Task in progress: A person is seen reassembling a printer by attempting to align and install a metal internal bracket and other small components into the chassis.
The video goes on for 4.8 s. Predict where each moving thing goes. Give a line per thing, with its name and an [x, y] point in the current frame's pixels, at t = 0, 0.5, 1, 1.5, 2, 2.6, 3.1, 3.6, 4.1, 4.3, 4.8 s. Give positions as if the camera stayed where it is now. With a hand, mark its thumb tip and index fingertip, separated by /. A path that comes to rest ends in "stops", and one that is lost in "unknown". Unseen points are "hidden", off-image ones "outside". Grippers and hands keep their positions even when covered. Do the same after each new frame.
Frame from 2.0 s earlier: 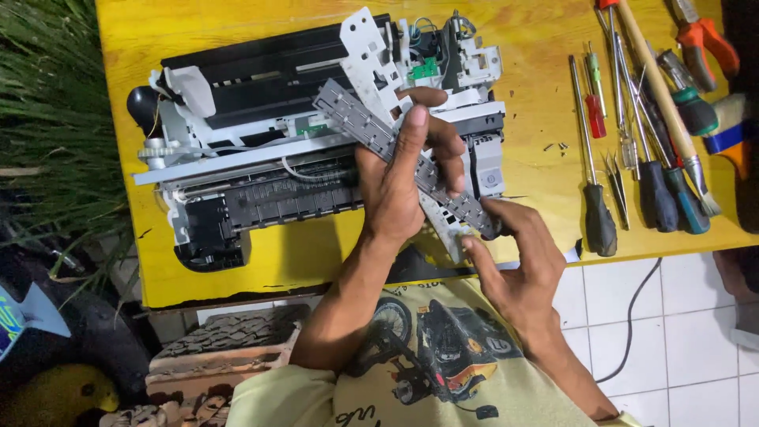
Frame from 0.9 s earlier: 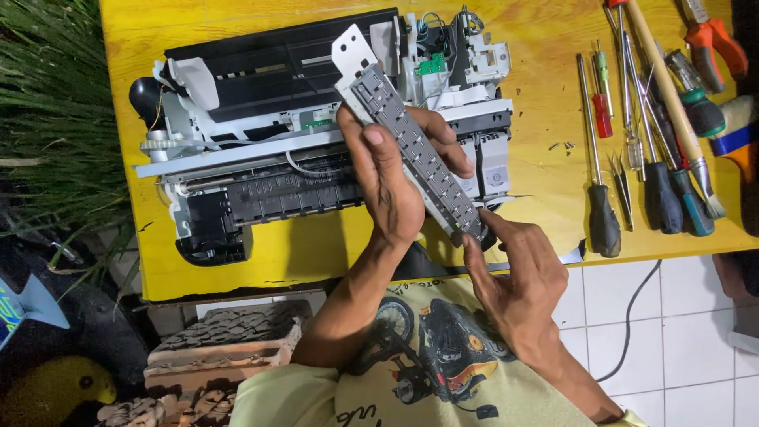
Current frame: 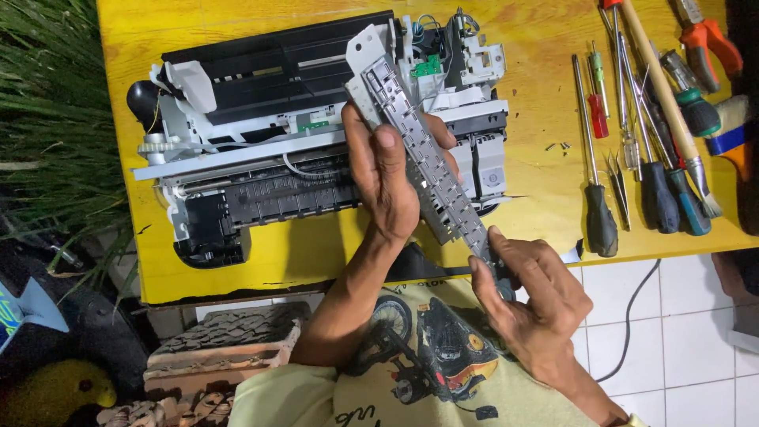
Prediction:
dark gray plastic roller strip: [439, 173] [412, 150] [400, 144] [396, 150] [419, 154] [434, 158] [430, 190] [425, 178] [433, 181] [429, 176] [448, 168]
perforated silver metal bracket: [404, 140] [395, 141] [386, 142] [386, 147] [409, 150] [426, 155] [423, 188] [418, 176] [427, 177] [423, 174] [439, 167]
left hand: [386, 131]/[397, 109] [400, 124]/[390, 94] [385, 114]/[376, 82] [368, 107]/[356, 70] [402, 131]/[401, 84] [439, 168]/[433, 114] [401, 142]/[401, 124] [385, 138]/[387, 121] [384, 139]/[387, 122] [395, 136]/[393, 117] [432, 152]/[418, 110]
right hand: [471, 258]/[494, 246] [449, 242]/[469, 220] [445, 248]/[462, 211] [449, 268]/[449, 232] [464, 241]/[453, 252] [476, 242]/[467, 238] [478, 262]/[479, 243] [483, 246]/[512, 227] [494, 253]/[512, 238] [501, 252]/[518, 236] [506, 246]/[530, 226]

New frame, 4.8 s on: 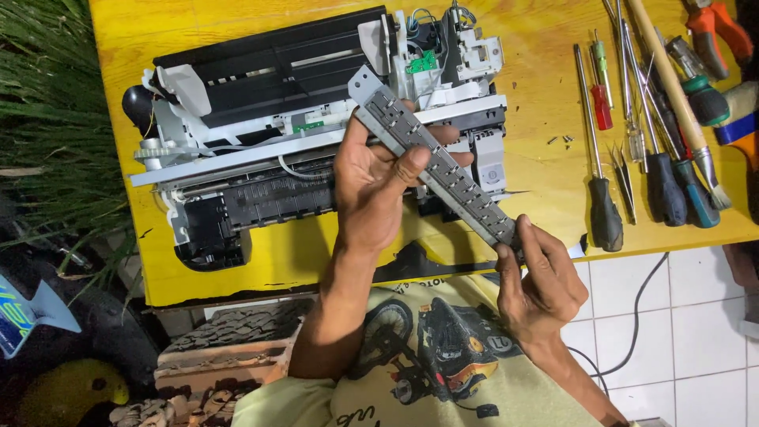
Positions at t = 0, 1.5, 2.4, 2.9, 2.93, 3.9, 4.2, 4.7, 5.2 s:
dark gray plastic roller strip: [444, 168] [479, 199] [469, 211] [474, 219] [473, 219] [438, 170] [411, 172] [404, 206] [409, 180]
perforated silver metal bracket: [434, 167] [470, 194] [459, 209] [465, 216] [465, 216] [429, 169] [405, 166] [392, 193] [403, 174]
left hand: [425, 154]/[410, 111] [499, 179]/[483, 170] [464, 157]/[455, 133] [465, 171]/[457, 148] [462, 172]/[454, 150] [398, 109]/[383, 75] [398, 158]/[335, 70] [410, 242]/[409, 210] [428, 209]/[411, 176]
right hand: [505, 246]/[529, 225] [478, 208]/[474, 223] [466, 219]/[465, 232] [469, 214]/[471, 229] [469, 215]/[471, 230] [482, 241]/[480, 234] [488, 244]/[492, 236] [503, 249]/[504, 240] [504, 245]/[512, 238]

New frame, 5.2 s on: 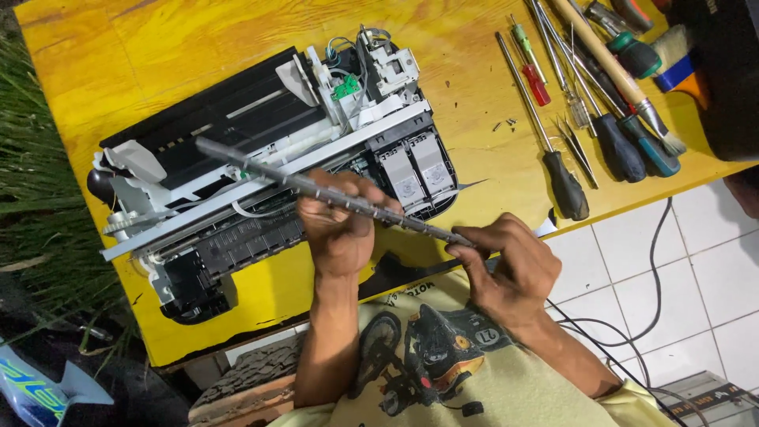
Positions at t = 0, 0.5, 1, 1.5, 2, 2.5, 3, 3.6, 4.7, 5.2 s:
dark gray plastic roller strip: [344, 200] [371, 152] [392, 139] [415, 120] [416, 118] [384, 137] [409, 144] [401, 158] hidden hidden
perforated silver metal bracket: [337, 197] [361, 153] [381, 138] [402, 121] [401, 119] [373, 136] [398, 143] [389, 155] [357, 148] [350, 145]
left hand: [366, 224]/[346, 197] [406, 181]/[379, 137] [426, 194]/[400, 144] [419, 190]/[407, 162] [429, 200]/[412, 168] [403, 180]/[384, 148] [429, 195]/[403, 165] [410, 178]/[386, 162] [379, 175]/[374, 136] [351, 167]/[356, 126]
right hand: [449, 242]/[455, 233] [444, 240]/[433, 224] [437, 244]/[434, 234] [424, 238]/[419, 220] [433, 239]/[438, 231] [418, 250]/[418, 228] [433, 237]/[438, 232] [422, 235]/[422, 221] [412, 226]/[416, 219] [411, 247]/[403, 252]

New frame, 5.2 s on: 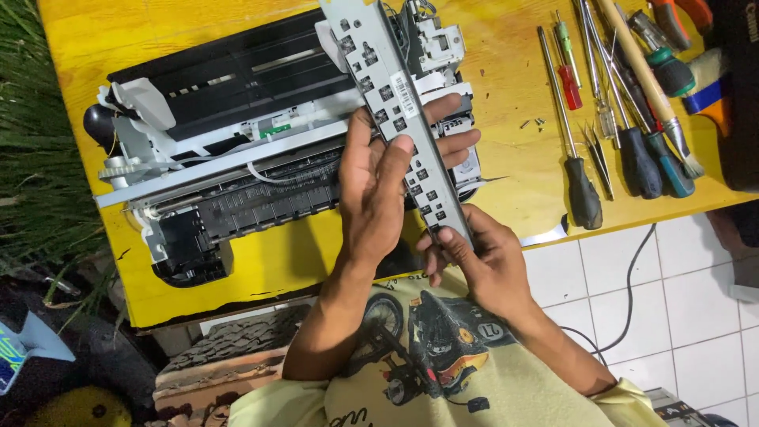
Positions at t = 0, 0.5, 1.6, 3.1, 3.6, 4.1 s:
perforated silver metal bracket: [396, 116] [391, 112] [389, 120] [380, 119] [376, 128] [379, 130]
left hand: [402, 138]/[409, 96] [394, 133]/[396, 92] [408, 144]/[389, 114] [400, 133]/[387, 113] [342, 105]/[340, 84] [353, 97]/[341, 101]
right hand: [439, 233]/[427, 237] [436, 246]/[430, 232] [437, 249]/[434, 219] [438, 241]/[437, 228] [439, 251]/[439, 239] [437, 250]/[435, 236]

